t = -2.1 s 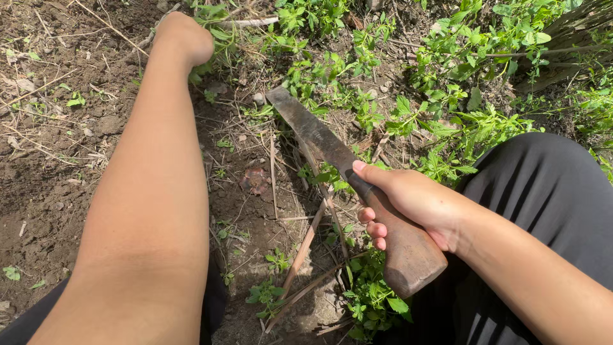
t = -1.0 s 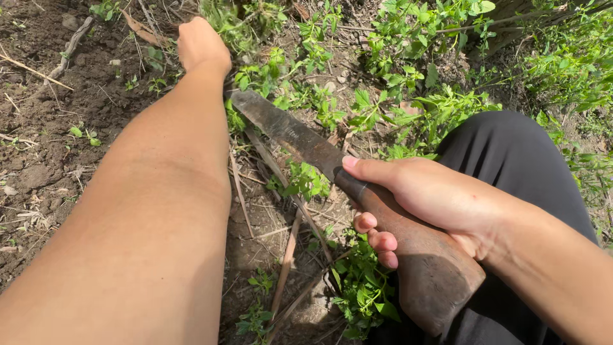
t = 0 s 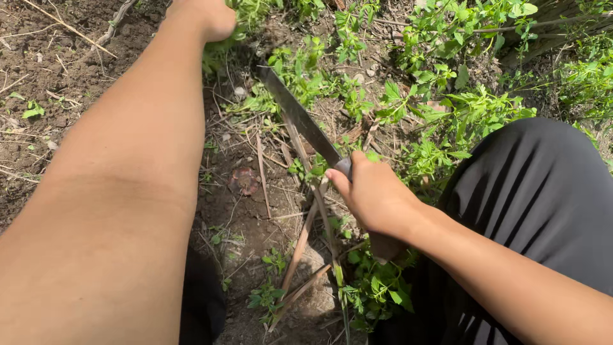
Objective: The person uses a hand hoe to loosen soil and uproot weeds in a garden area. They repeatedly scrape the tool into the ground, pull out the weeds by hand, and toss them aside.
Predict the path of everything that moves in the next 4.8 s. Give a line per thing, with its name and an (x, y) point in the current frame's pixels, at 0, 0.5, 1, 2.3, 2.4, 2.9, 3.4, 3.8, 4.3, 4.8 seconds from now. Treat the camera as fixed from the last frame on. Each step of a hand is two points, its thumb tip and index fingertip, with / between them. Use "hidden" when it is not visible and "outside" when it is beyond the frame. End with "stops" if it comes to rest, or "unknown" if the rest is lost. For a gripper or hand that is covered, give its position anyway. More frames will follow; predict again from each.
machete with wooden handle: (332, 160) (369, 178) (371, 186) (339, 177) (338, 179) (363, 187) (338, 173) (348, 173) (337, 181) (386, 194)
large bunch of leafy weeds: (235, 24) (168, 36) (232, 61) (223, 57) (226, 58) (261, 54) (270, 67) (261, 65) (256, 66) (209, 43)
left hand: (222, 26)/(216, 26) (141, 15)/(135, 1) (209, 70)/(206, 66) (221, 49)/(215, 50) (221, 46)/(223, 50) (254, 68)/(245, 56) (252, 64)/(250, 65) (244, 79)/(243, 68) (245, 77)/(233, 67) (221, 41)/(211, 44)
right hand: (328, 171)/(355, 177) (363, 173)/(369, 195) (368, 180)/(390, 215) (333, 174)/(353, 202) (329, 184)/(355, 192) (353, 186)/(367, 211) (334, 158)/(343, 188) (346, 163)/(347, 188) (329, 177)/(342, 190) (380, 202)/(395, 222)

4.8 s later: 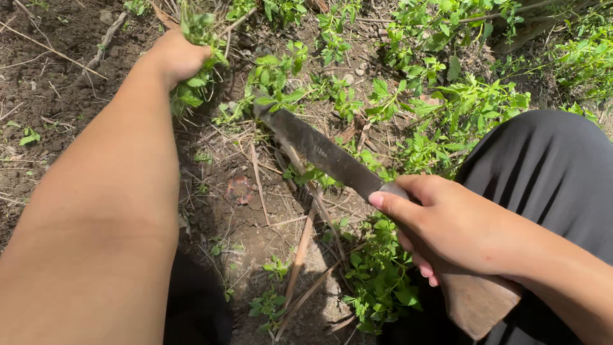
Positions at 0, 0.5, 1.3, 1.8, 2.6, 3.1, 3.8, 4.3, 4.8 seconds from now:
machete with wooden handle: (375, 190) (377, 193) (301, 181) (339, 196) (298, 185) (468, 153) (408, 201) (421, 212) (461, 204)
large bunch of leafy weeds: (198, 56) (159, 83) (179, 81) (146, 85) (185, 89) (253, 83) (276, 94) (249, 48) (291, 40)
left hand: (210, 53)/(201, 56) (164, 81)/(150, 87) (172, 90)/(160, 86) (164, 92)/(155, 86) (169, 101)/(155, 90) (244, 75)/(227, 73) (262, 99)/(257, 98) (263, 22)/(250, 16) (288, 58)/(275, 57)
right hand: (370, 197)/(388, 217) (374, 191)/(401, 218) (310, 205)/(331, 196) (335, 200)/(360, 220) (289, 187)/(317, 210) (488, 160)/(498, 186) (399, 185)/(416, 217) (423, 226)/(443, 239) (463, 202)/(496, 245)

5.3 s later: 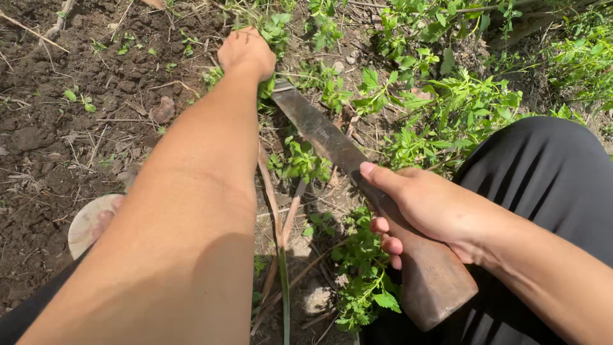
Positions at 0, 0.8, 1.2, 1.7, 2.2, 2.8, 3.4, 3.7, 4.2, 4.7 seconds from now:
machete with wooden handle: (364, 178) (411, 211) (404, 197) (375, 201) (443, 55) hidden hidden hidden hidden hidden
large bunch of leafy weeds: (270, 40) (250, 72) (235, 81) (214, 66) (232, 51) hidden hidden hidden hidden hidden
left hand: (261, 58)/(251, 45) (247, 82)/(229, 64) (229, 89)/(219, 78) (222, 72)/(215, 65) (208, 0)/(197, 7) unknown
right hand: (363, 170)/(371, 200) (414, 201)/(441, 241) (398, 179)/(440, 230) (374, 215)/(400, 230) (459, 23)/(455, 100) unknown

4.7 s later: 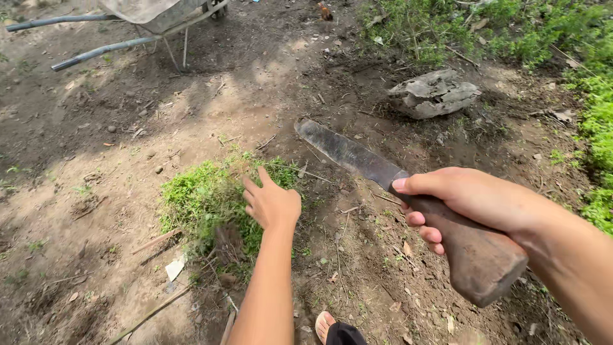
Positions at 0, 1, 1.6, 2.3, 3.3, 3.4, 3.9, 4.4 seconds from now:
machete with wooden handle: (397, 187) outside hidden hidden hidden hidden outside outside
left hand: (288, 196)/(256, 168) outside outside unknown
right hand: (394, 185)/(413, 209) outside unknown

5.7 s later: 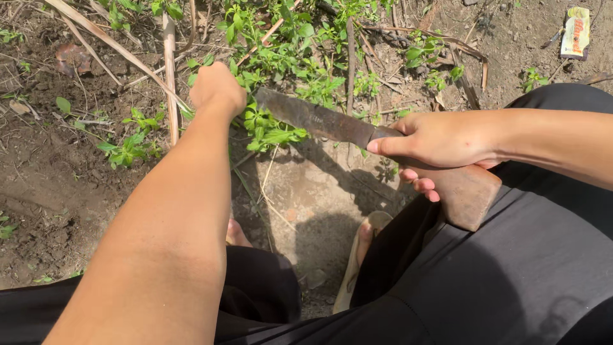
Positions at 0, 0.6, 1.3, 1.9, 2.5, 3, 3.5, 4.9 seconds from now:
machete with wooden handle: (378, 140) (367, 141) (288, 206) (308, 177) (279, 217) (275, 209) (293, 210) (273, 185)
small bunch of green weeds: hidden hidden (164, 167) (153, 164) (156, 158) (108, 155) (119, 161) (174, 149)
left hand: (237, 93)/(225, 84) (163, 118)/(147, 105) (153, 151)/(137, 151) (141, 152)/(128, 152) (139, 144)/(135, 145) (74, 135)/(74, 133) (159, 120)/(145, 114) (157, 125)/(154, 133)
right hand: (361, 147)/(392, 166) (368, 142)/(405, 162) (283, 195)/(341, 230) (303, 175)/(340, 200) (273, 203)/(319, 235) (269, 231)/(302, 213) (289, 199)/(328, 225) (268, 182)/(296, 201)

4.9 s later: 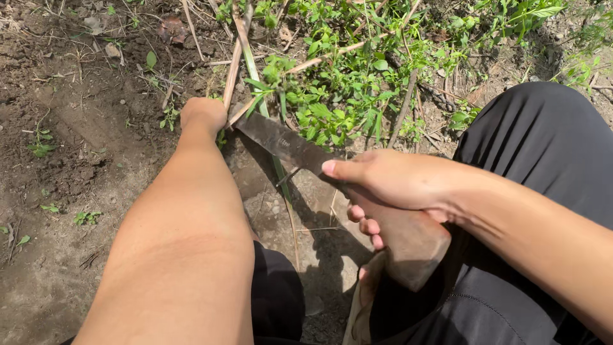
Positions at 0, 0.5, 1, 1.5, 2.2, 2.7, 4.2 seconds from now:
machete with wooden handle: (330, 172) (326, 195) (325, 186) (324, 191) (490, 210) (588, 212) (358, 215)
small bunch of green weeds: (220, 132) (223, 129) (215, 130) (201, 82) hidden hidden hidden
left hand: (216, 105)/(209, 112) (221, 107)/(213, 112) (210, 106)/(207, 115) (190, 50)/(192, 57) (319, 75)/(305, 62) (298, 89)/(293, 84) (322, 86)/(305, 85)
right hand: (328, 167)/(346, 195) (314, 195)/(335, 220) (326, 182)/(351, 220) (320, 208)/(340, 196) (510, 205)/(518, 236) (556, 197)/(553, 241) (347, 212)/(354, 240)

